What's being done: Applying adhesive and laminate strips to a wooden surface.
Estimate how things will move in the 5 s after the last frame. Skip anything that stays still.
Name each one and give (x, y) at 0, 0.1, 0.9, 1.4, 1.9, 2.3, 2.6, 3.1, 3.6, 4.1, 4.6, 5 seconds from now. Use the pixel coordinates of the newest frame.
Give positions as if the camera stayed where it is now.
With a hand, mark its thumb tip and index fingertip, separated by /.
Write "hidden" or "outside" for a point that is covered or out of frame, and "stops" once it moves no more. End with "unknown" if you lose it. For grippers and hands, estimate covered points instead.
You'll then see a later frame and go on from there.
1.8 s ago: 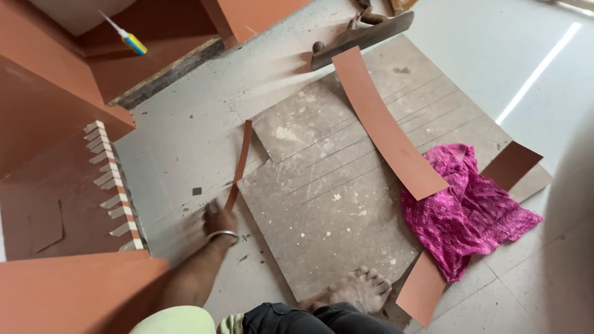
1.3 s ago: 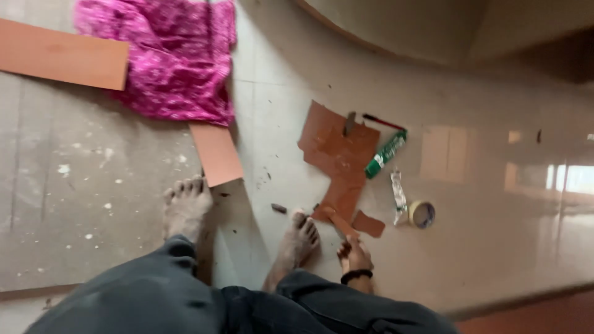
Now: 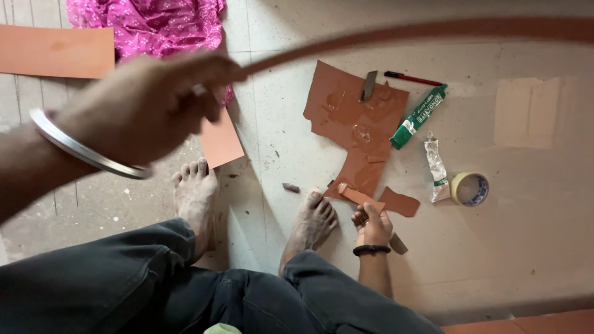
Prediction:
long narrow laminate strip, orange with grey back: (408, 32) (390, 61) (295, 71) (246, 82) (252, 82) (241, 104) (239, 119) (142, 113) (84, 91) (137, 93) (163, 102) (189, 62)
small laminate glue spreader: (362, 198) (362, 194) (354, 199) (353, 206) (361, 205) (372, 204) (365, 207) (355, 149) (306, 120) (307, 134) (307, 132) (354, 185)
left hand: (207, 101)/(221, 90) (220, 112)/(232, 102) (233, 145)/(232, 152) (223, 120)/(219, 108) (217, 116)/(220, 115) (218, 118)/(221, 111) (228, 134)/(235, 126) (235, 139)/(245, 142) (241, 139)/(260, 134) (239, 134)/(253, 124) (243, 141)/(258, 137) (230, 104)/(244, 104)
right hand: (369, 204)/(369, 203) (370, 204)/(371, 204) (361, 210)/(360, 210) (359, 208)/(352, 209) (356, 211)/(369, 205) (382, 214)/(367, 203) (377, 212)/(358, 207) (350, 166)/(363, 136) (296, 137)/(314, 115) (312, 151)/(312, 137) (327, 145)/(319, 137) (364, 192)/(362, 188)

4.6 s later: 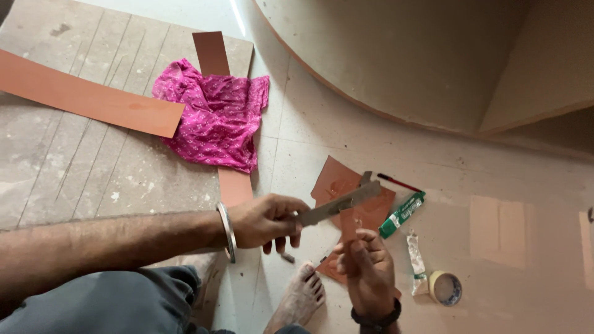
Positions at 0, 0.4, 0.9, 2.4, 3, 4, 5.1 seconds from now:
long narrow laminate strip, orange with grey back: (302, 221) (294, 191) (301, 199) (296, 201) (290, 207) (291, 224) (302, 218)
small laminate glue spreader: (349, 228) (376, 283) (367, 282) (396, 303) (393, 288) (329, 223) (325, 234)
left hand: (299, 227)/(309, 225) (297, 196)/(305, 197) (303, 204)/(309, 206) (299, 209)/(302, 212) (296, 210)/(302, 212) (296, 232)/(307, 224) (303, 227)/(306, 223)
right hand: (365, 244)/(358, 235) (385, 293)/(384, 288) (378, 289)/(376, 286) (390, 309)/(400, 303) (405, 294)/(393, 288) (319, 237)/(336, 219) (337, 235)/(331, 227)

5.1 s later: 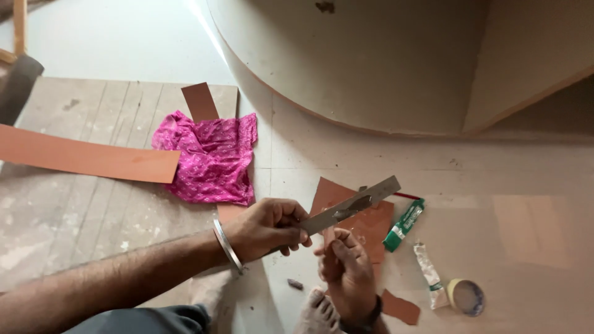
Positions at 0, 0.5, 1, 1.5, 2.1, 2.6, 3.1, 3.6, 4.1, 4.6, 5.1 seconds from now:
long narrow laminate strip, orange with grey back: (304, 228) (302, 224) (301, 224) (289, 218) (273, 199) (275, 200) (276, 204) (270, 202) (290, 221) (295, 222) (299, 228)
small laminate glue spreader: (331, 244) (338, 242) (346, 246) (361, 225) (339, 229) (337, 218) (320, 210) (333, 205) (371, 213) (366, 219) (351, 219)
large irregular brown laminate scrap smeared with glue: (360, 225) (360, 225) (360, 225) (360, 225) (360, 225) (358, 209) (346, 204) (330, 205) stops
left hand: (306, 236)/(309, 233) (303, 231)/(305, 226) (301, 231)/(301, 224) (298, 219)/(299, 220) (282, 197)/(281, 201) (283, 201)/(283, 203) (284, 205)/(284, 207) (277, 203)/(277, 205) (294, 225)/(302, 221) (300, 225)/(307, 223) (305, 231)/(310, 229)
right hand: (344, 243)/(337, 236) (352, 247)/(345, 239) (357, 244)/(350, 237) (357, 240)/(360, 233) (346, 230)/(342, 233) (346, 221)/(343, 226) (328, 211)/(326, 216) (339, 210)/(336, 206) (377, 229)/(378, 215) (370, 234)/(373, 221) (352, 229)/(356, 216)

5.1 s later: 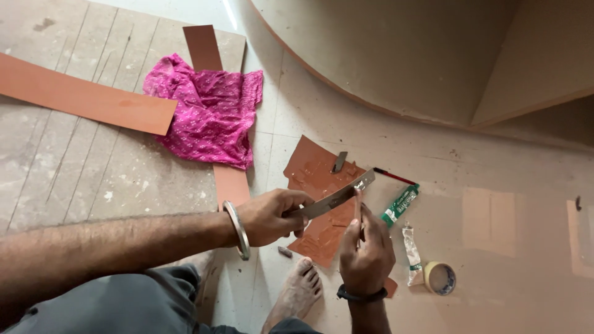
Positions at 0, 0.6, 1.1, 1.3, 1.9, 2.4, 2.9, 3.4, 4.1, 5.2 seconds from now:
small laminate glue spreader: (358, 211) (355, 217) (365, 209) (366, 225) (383, 202) (385, 208) (378, 200) (372, 207) (393, 206) (406, 197)
right hand: (358, 221)/(363, 208) (354, 224)/(358, 205) (362, 219)/(369, 204) (367, 229)/(369, 215) (380, 216)/(384, 196) (386, 219)/(389, 205) (372, 214)/(379, 197) (374, 226)/(382, 216) (396, 219)/(404, 208) (412, 212)/(417, 202)

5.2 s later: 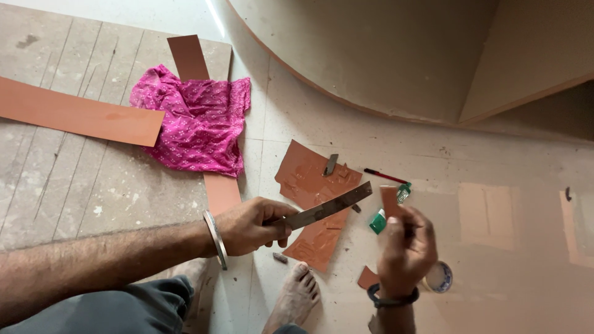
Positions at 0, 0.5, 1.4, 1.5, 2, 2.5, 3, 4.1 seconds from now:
long narrow laminate strip, orange with grey back: (291, 223) (291, 223) (282, 209) (277, 207) (276, 211) (293, 222) (280, 213) (294, 216)
small laminate glue spreader: (390, 204) (394, 197) (394, 194) (383, 200) (390, 205) (339, 184) (356, 196) (332, 206)
left hand: (291, 233)/(299, 232) (291, 232)/(303, 229) (285, 220)/(300, 212) (285, 212)/(300, 202) (282, 209)/(283, 214) (297, 227)/(302, 221) (292, 206)/(296, 206) (298, 221)/(309, 215)
right hand: (396, 219)/(400, 209) (398, 212)/(401, 203) (398, 211)/(404, 202) (388, 214)/(394, 202) (389, 221)/(386, 205) (343, 197)/(346, 187) (359, 212)/(366, 193) (340, 225)/(337, 211)

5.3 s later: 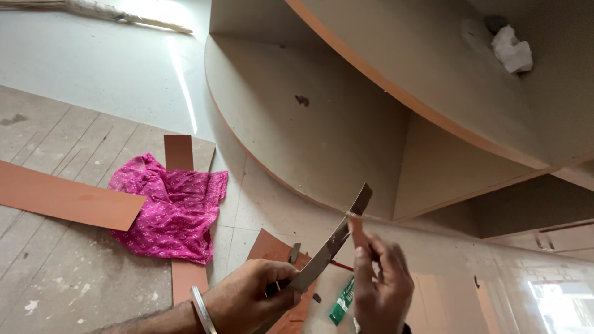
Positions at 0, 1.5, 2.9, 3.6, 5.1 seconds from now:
long narrow laminate strip, orange with grey back: (306, 276) (310, 278) (296, 265) (295, 283) (298, 270)
small laminate glue spreader: (357, 234) (367, 227) (324, 252) (356, 239) (322, 263)
left hand: (298, 298)/(291, 300) (294, 304)/(294, 302) (292, 278)/(294, 290) (286, 308)/(291, 295) (289, 291)/(295, 290)
right hand: (360, 253)/(361, 239) (374, 248)/(373, 231) (331, 262)/(336, 250) (351, 261)/(360, 238) (334, 275)/(334, 261)

